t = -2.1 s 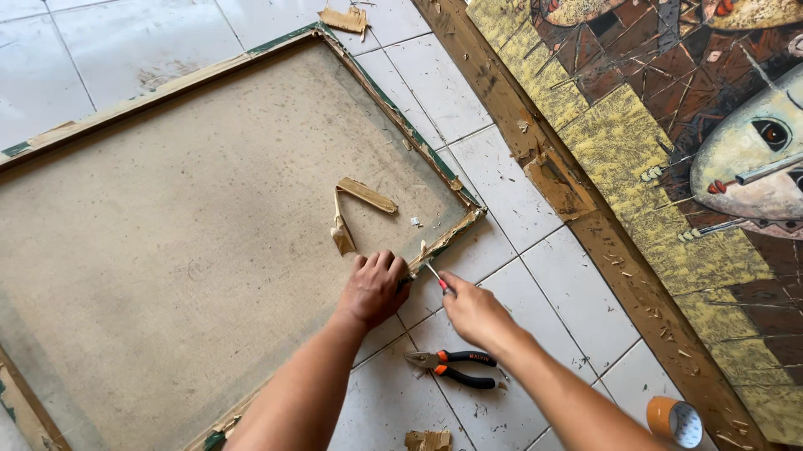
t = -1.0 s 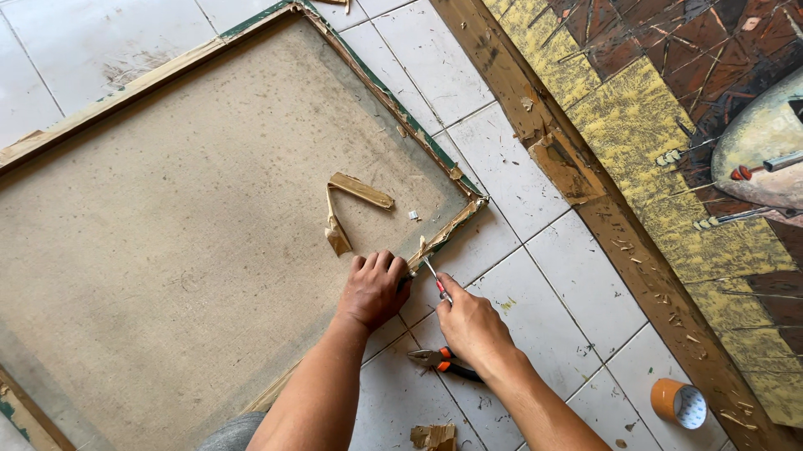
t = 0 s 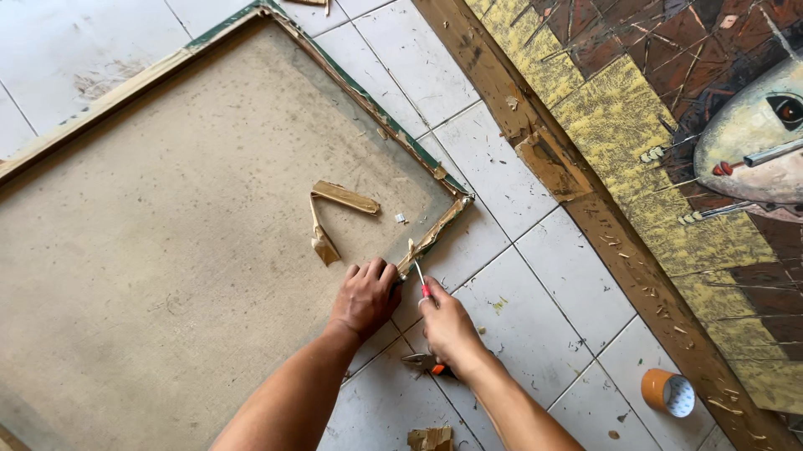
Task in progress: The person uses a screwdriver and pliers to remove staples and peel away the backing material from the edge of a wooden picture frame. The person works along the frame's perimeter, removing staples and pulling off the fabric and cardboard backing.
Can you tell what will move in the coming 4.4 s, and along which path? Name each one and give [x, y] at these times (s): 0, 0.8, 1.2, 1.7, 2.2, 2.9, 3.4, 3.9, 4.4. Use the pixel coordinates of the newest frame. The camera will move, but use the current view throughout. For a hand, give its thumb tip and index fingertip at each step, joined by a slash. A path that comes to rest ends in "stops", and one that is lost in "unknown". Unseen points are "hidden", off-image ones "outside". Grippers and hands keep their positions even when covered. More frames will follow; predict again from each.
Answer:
screwdriver with red and dark handle: [425, 289] [420, 292] [420, 296] [420, 297] [413, 301] [397, 291] [380, 301] [394, 313] [386, 309]
pliers with black and orange handles: [435, 365] [435, 365] [435, 365] [435, 365] [435, 365] [435, 365] [456, 326] [466, 280] [450, 256]
wooden picture frame with canvas: [194, 232] [183, 241] [186, 252] [187, 256] [194, 255] [190, 300] [190, 300] [211, 287] [205, 275]
left hand: [401, 286]/[389, 278] [400, 284]/[389, 277] [401, 285]/[389, 279] [403, 286]/[389, 278] [401, 286]/[389, 280] [398, 244]/[402, 254] [378, 316]/[383, 305] [379, 341]/[392, 306] [373, 326]/[386, 304]
right hand: [427, 303]/[427, 285] [417, 308]/[421, 285] [415, 309]/[419, 285] [420, 306]/[423, 288] [419, 291]/[399, 310] [388, 311]/[378, 280] [469, 341]/[469, 328] [471, 293]/[475, 284] [464, 267]/[465, 259]

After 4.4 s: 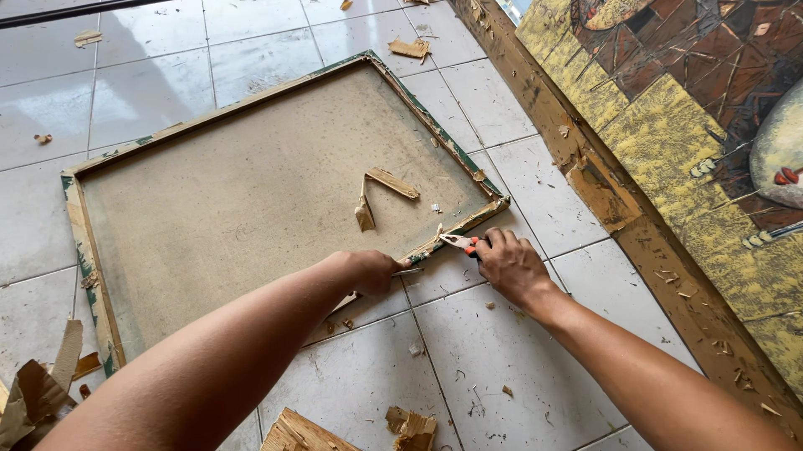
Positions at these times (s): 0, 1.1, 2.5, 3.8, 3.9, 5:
screwdriver with red and dark handle: [399, 272] [402, 270] [393, 290] [474, 296] [471, 295] [453, 285]
pliers with black and orange handles: [473, 247] [470, 246] [463, 351] stops
wooden picture frame with canvas: [270, 200] [271, 216] [287, 231] [282, 229] stops
left hand: [381, 278]/[402, 273] [385, 284]/[405, 262] [399, 295]/[406, 282] [424, 280]/[419, 269] [427, 278]/[422, 268] [432, 276]/[423, 269]
right hand: [484, 260]/[488, 254] [468, 262]/[481, 258] [433, 267]/[434, 265] [486, 312]/[479, 286] [485, 310]/[475, 289] [466, 304]/[458, 289]

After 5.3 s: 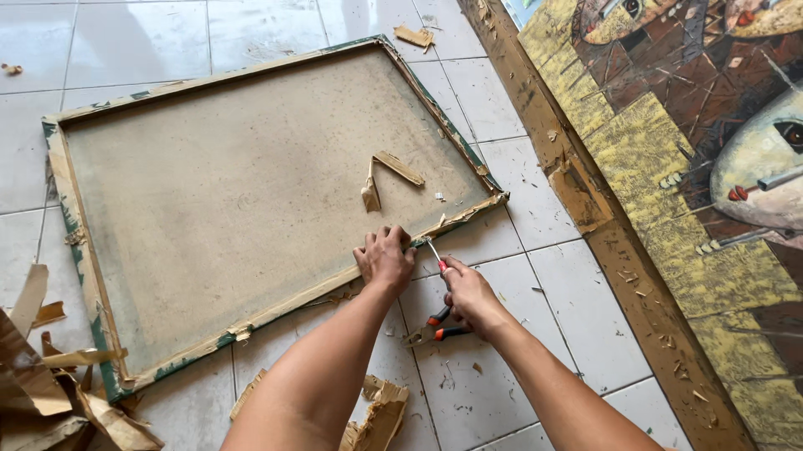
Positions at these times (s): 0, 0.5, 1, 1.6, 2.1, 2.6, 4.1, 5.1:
screwdriver with red and dark handle: [443, 267] [440, 265] [437, 260] [427, 263] [490, 255] [491, 264] stops
pliers with black and orange handles: [440, 327] [440, 327] [440, 327] [440, 327] [440, 327] [438, 328] [460, 266] [448, 306]
wooden picture frame with canvas: [261, 194] [260, 194] [261, 194] [258, 194] [261, 194] [270, 194] [274, 194] [279, 191]
right hand: [449, 271]/[441, 261] [449, 270]/[447, 262] [444, 270]/[436, 256] [434, 275]/[430, 256] [486, 266]/[492, 256] [465, 339]/[451, 317] [457, 284]/[463, 304] [434, 227]/[429, 228]

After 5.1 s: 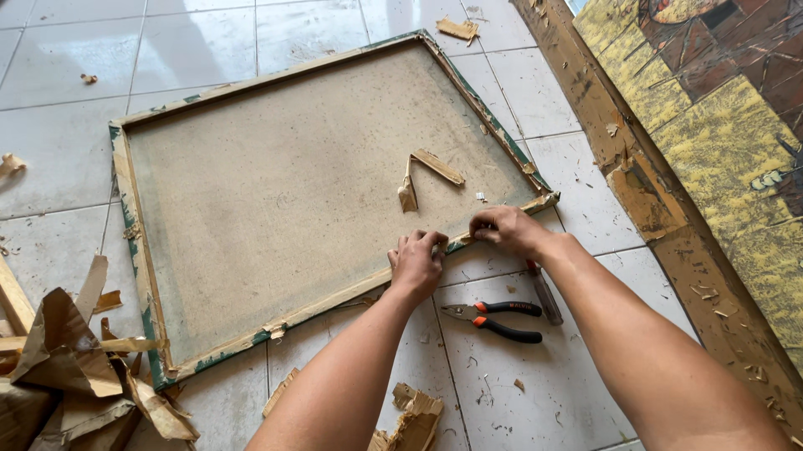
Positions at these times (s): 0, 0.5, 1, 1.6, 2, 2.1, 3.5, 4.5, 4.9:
screwdriver with red and dark handle: [537, 278] [538, 273] [539, 268] [505, 271] [496, 264] [492, 260] [483, 254] [467, 216] [459, 196]
wooden picture frame with canvas: [314, 190] [316, 190] [308, 191] [305, 192] [304, 193] [304, 192] [293, 191] [295, 187] [295, 176]
left hand: [442, 255]/[447, 243] [443, 255]/[448, 245] [458, 246]/[453, 238] [461, 247]/[453, 239] [460, 247]/[451, 239] [460, 248]/[452, 239] [453, 241]/[447, 233] [455, 245]/[449, 239] [457, 247]/[447, 236]
right hand: [473, 230]/[467, 230] [484, 227]/[484, 221] [530, 281]/[545, 266] [511, 279]/[509, 264] [506, 279]/[496, 258] [503, 276]/[493, 257] [493, 263]/[489, 245] [494, 250]/[483, 241] [494, 254]/[488, 243]

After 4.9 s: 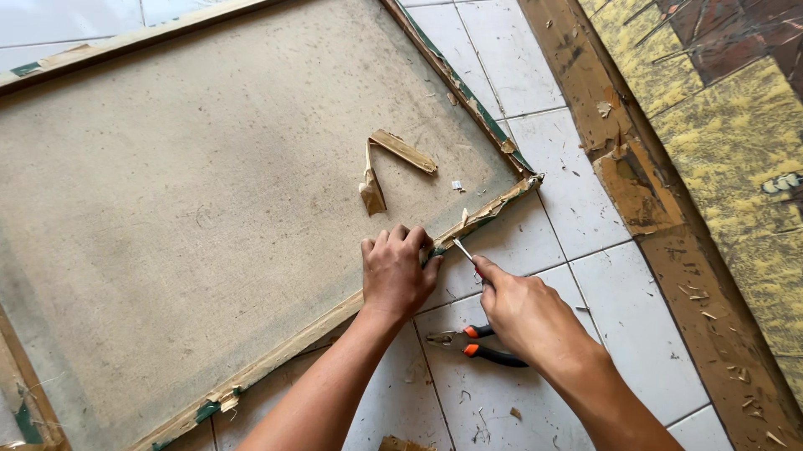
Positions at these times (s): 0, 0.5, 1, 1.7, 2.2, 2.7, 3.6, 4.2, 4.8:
screwdriver with red and dark handle: [477, 264] [481, 253] [458, 240] [537, 219] [574, 342] [576, 305] [500, 329] [503, 279] [495, 258]
wooden picture frame with canvas: [220, 188] [228, 186] [225, 183] [227, 192] [243, 217] [232, 217] [220, 204] [236, 167] [238, 158]
left hand: [438, 262]/[426, 250] [440, 262]/[427, 250] [438, 261]/[425, 250] [449, 281]/[431, 254] [445, 282]/[441, 262] [399, 233]/[371, 228] [441, 283]/[435, 262] [427, 286]/[434, 258] [428, 287]/[435, 252]
right hand: [495, 291]/[481, 267] [498, 276]/[473, 254] [476, 288]/[467, 266] [530, 243]/[528, 210] [520, 317]/[523, 278] [538, 281]/[533, 252] [506, 317]/[495, 284] [492, 305]/[484, 281] [489, 303]/[482, 279]

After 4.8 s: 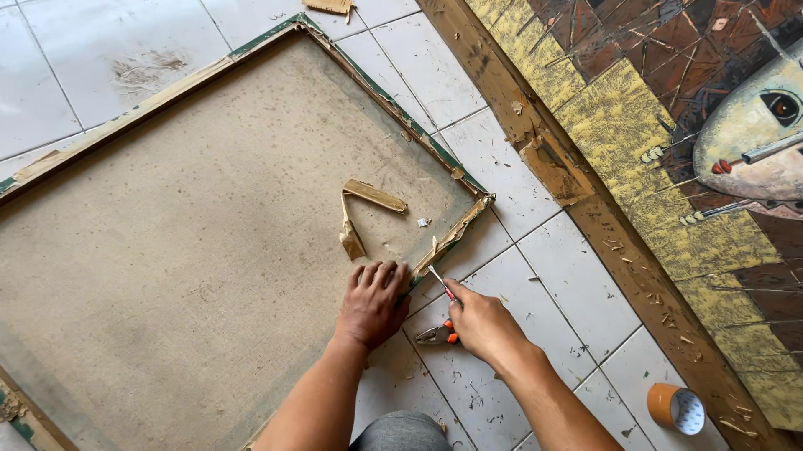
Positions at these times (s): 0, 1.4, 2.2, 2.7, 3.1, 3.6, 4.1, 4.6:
screwdriver with red and dark handle: [449, 293] [431, 308] [520, 284] [538, 329] stops
pliers with black and orange handles: [450, 332] [450, 332] [450, 332] [446, 325] [473, 291] [461, 254] [462, 274] [466, 348]
wooden picture frame with canvas: [213, 238] [207, 236] [220, 245] [236, 290] [248, 311] [251, 304] [248, 302] [259, 319]
left hand: [406, 299]/[405, 269] [405, 299]/[406, 271] [413, 302]/[409, 267] [398, 333]/[385, 298] [428, 349]/[387, 306] [429, 353]/[385, 305] [431, 350]/[385, 302] [416, 329]/[393, 319]
right hand: [457, 307]/[448, 285] [424, 313]/[433, 288] [517, 289]/[521, 280] [465, 350]/[461, 327] [483, 308]/[493, 323] [476, 275]/[484, 268] [456, 286]/[470, 306] [466, 365]/[488, 357]

